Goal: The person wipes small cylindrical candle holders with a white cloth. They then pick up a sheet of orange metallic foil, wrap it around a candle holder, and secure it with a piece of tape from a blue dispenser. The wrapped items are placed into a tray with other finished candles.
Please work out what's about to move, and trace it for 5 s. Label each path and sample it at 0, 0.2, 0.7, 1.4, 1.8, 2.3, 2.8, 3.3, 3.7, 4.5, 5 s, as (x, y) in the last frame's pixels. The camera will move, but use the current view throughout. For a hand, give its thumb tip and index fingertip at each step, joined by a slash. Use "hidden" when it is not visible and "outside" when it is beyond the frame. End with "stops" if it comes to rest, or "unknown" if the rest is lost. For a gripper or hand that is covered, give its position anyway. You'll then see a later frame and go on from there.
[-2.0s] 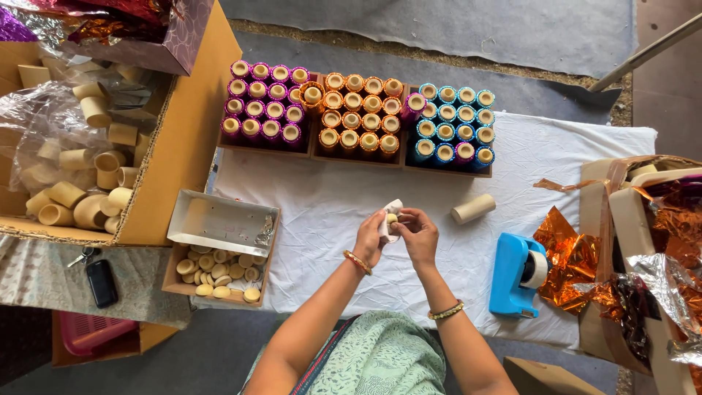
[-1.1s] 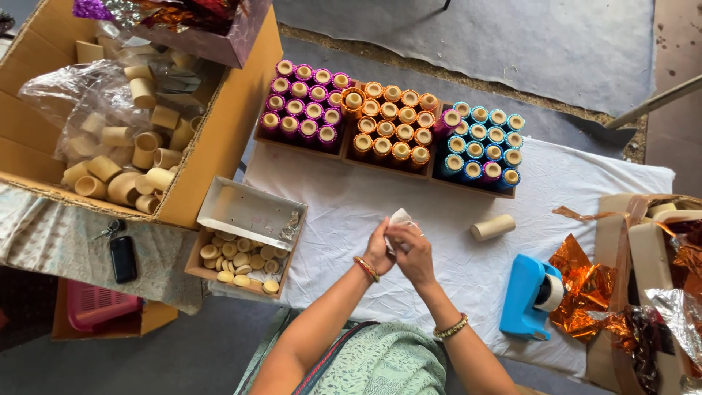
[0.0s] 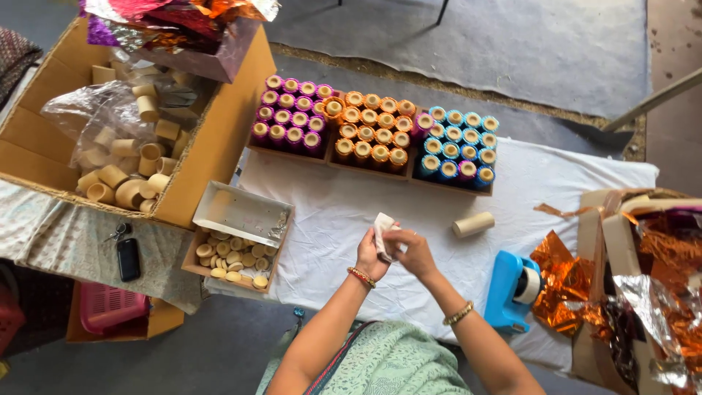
white wiping cloth: (383, 234) (386, 229) (387, 236) (394, 233) (392, 235) (394, 228) (401, 244) (410, 248) (386, 240) (401, 238) (398, 239)
left hand: (372, 226)/(396, 222) (372, 223)/(394, 217) (380, 228)/(400, 224) (385, 224)/(407, 221) (388, 228)/(403, 221) (369, 216)/(390, 198) (373, 243)/(372, 234) (385, 248)/(378, 247) (373, 234)/(368, 232) (402, 244)/(400, 235) (389, 232)/(408, 228)
right hand: (392, 250)/(381, 236) (389, 249)/(385, 234) (397, 245)/(397, 233) (406, 238)/(403, 225) (402, 252)/(401, 237) (425, 231)/(416, 228) (422, 238)/(425, 236) (439, 241)/(441, 242) (435, 247)/(439, 244) (407, 254)/(412, 240) (406, 250)/(400, 236)

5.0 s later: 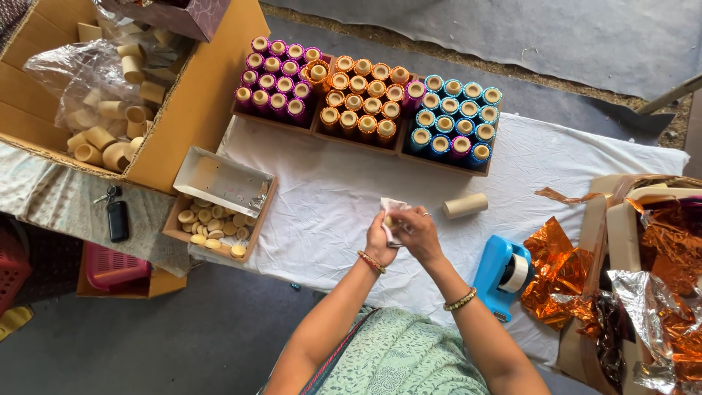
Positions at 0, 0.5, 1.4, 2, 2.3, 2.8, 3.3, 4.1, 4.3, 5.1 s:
white wiping cloth: (392, 217) (393, 208) (378, 214) (370, 228) (367, 202) (398, 194) (403, 191) (395, 198) (386, 201) (383, 206)
small round cream candle holder piece: (388, 221) (383, 221) (377, 225) (373, 227) hidden hidden hidden (386, 212) (382, 218) (378, 222)
left hand: (382, 210)/(403, 206) (382, 201)/(403, 196) (372, 207)/(382, 196) (360, 208)/(383, 210) (362, 198)/(375, 186) (393, 192)/(404, 183) (400, 195)/(409, 183) (380, 195)/(402, 189) (374, 198)/(391, 188) (373, 200)/(390, 190)
right hand: (396, 228)/(390, 214) (386, 233)/(385, 217) (380, 225)/(376, 210) (378, 239)/(370, 217) (372, 229)/(369, 210) (396, 218)/(395, 205) (404, 216)/(401, 203) (387, 224)/(390, 207) (388, 221)/(390, 206) (383, 231)/(382, 211)

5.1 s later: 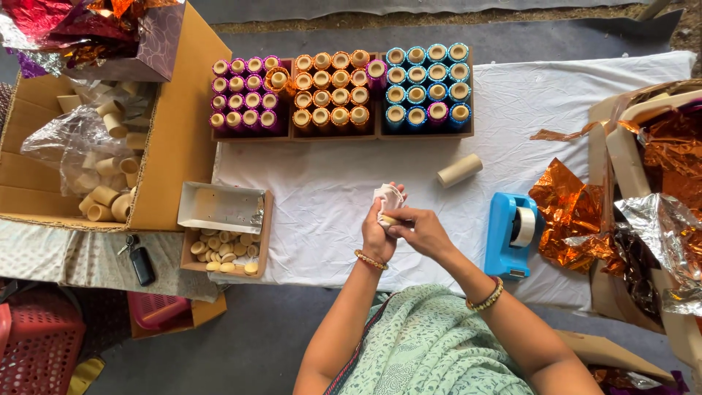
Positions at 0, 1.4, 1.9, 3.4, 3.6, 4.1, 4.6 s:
white wiping cloth: (388, 202) (386, 203) (391, 202) (399, 210) (398, 206) (401, 209) (395, 208)
left hand: (376, 198)/(392, 185) (380, 199)/(395, 184) (379, 195)/(401, 184) (398, 207)/(400, 187) (393, 196)/(414, 191) (398, 198)/(410, 190) (381, 197)/(403, 181)
right hand: (394, 227)/(388, 208) (395, 219)/(389, 201) (391, 233)/(385, 211) (403, 219)/(397, 205) (397, 236)/(393, 220) (406, 230)/(398, 218) (397, 234)/(391, 221)

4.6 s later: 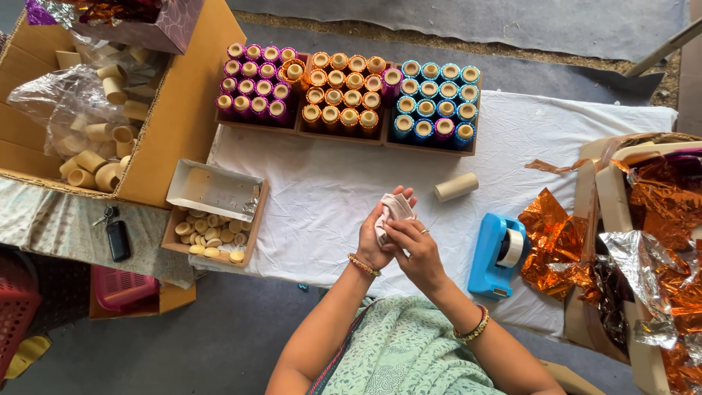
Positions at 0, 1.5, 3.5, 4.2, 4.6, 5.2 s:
white wiping cloth: (392, 214) (382, 248) (403, 250) (364, 248) (371, 236) (380, 228)
small round cream candle holder piece: hidden (392, 239) (416, 238) (376, 239) (384, 231) (366, 246)
left hand: (380, 201)/(403, 188) (366, 210)/(391, 202) outside (335, 230)/(360, 225) (365, 224)/(379, 216) (361, 223)/(382, 220)
right hand: (393, 239)/(389, 225) (387, 247)/(385, 229) (406, 244)/(411, 228) (376, 249)/(378, 230) (378, 241)/(384, 222) (369, 255)/(365, 237)

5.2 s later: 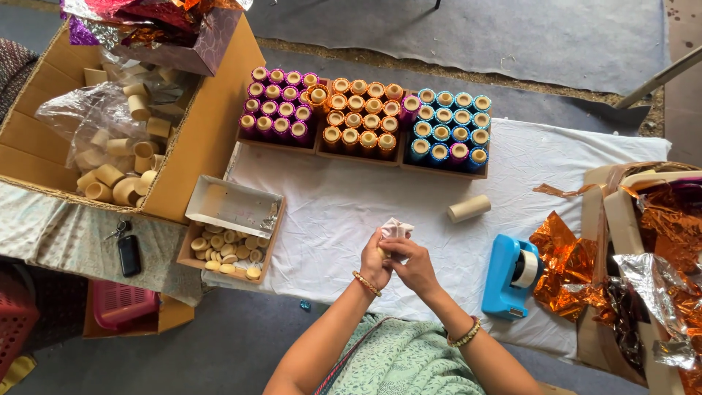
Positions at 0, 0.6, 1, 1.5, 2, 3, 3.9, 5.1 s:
left hand: (377, 229)/(397, 227) (383, 232)/(401, 228) (385, 228)/(405, 224) (388, 231)/(404, 227) (391, 232)/(401, 225) (379, 228)/(398, 220) (376, 233)/(395, 226) (378, 227)/(397, 222)

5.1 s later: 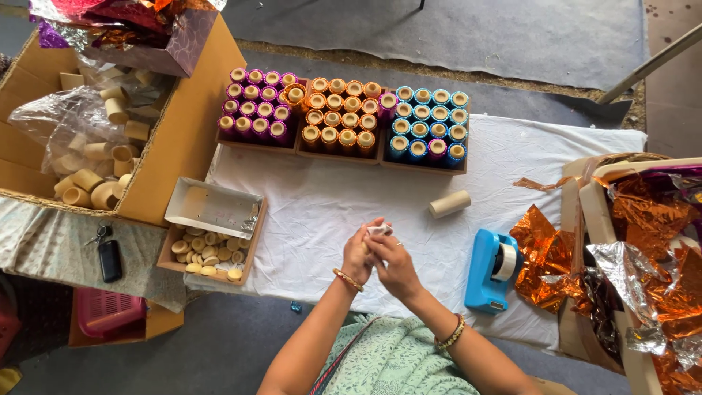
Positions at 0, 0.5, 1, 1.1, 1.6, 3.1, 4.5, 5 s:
white wiping cloth: (377, 233) (376, 235) (377, 242) (375, 243) (375, 247) (375, 254) (378, 250) (375, 246)
left hand: (363, 224)/(382, 218) (363, 224)/(382, 216) (365, 229)/(386, 221) (365, 230)/(384, 221) (366, 229)/(382, 220) (377, 230)/(397, 233) (374, 236)/(390, 231) (369, 238)/(376, 232)
right hand: (375, 252)/(369, 237) (377, 255)/(372, 242) (377, 258)/(370, 245) (378, 249)/(372, 238) (375, 240)/(375, 230) (376, 269)/(371, 252) (385, 254)/(380, 247) (383, 269)/(374, 245)

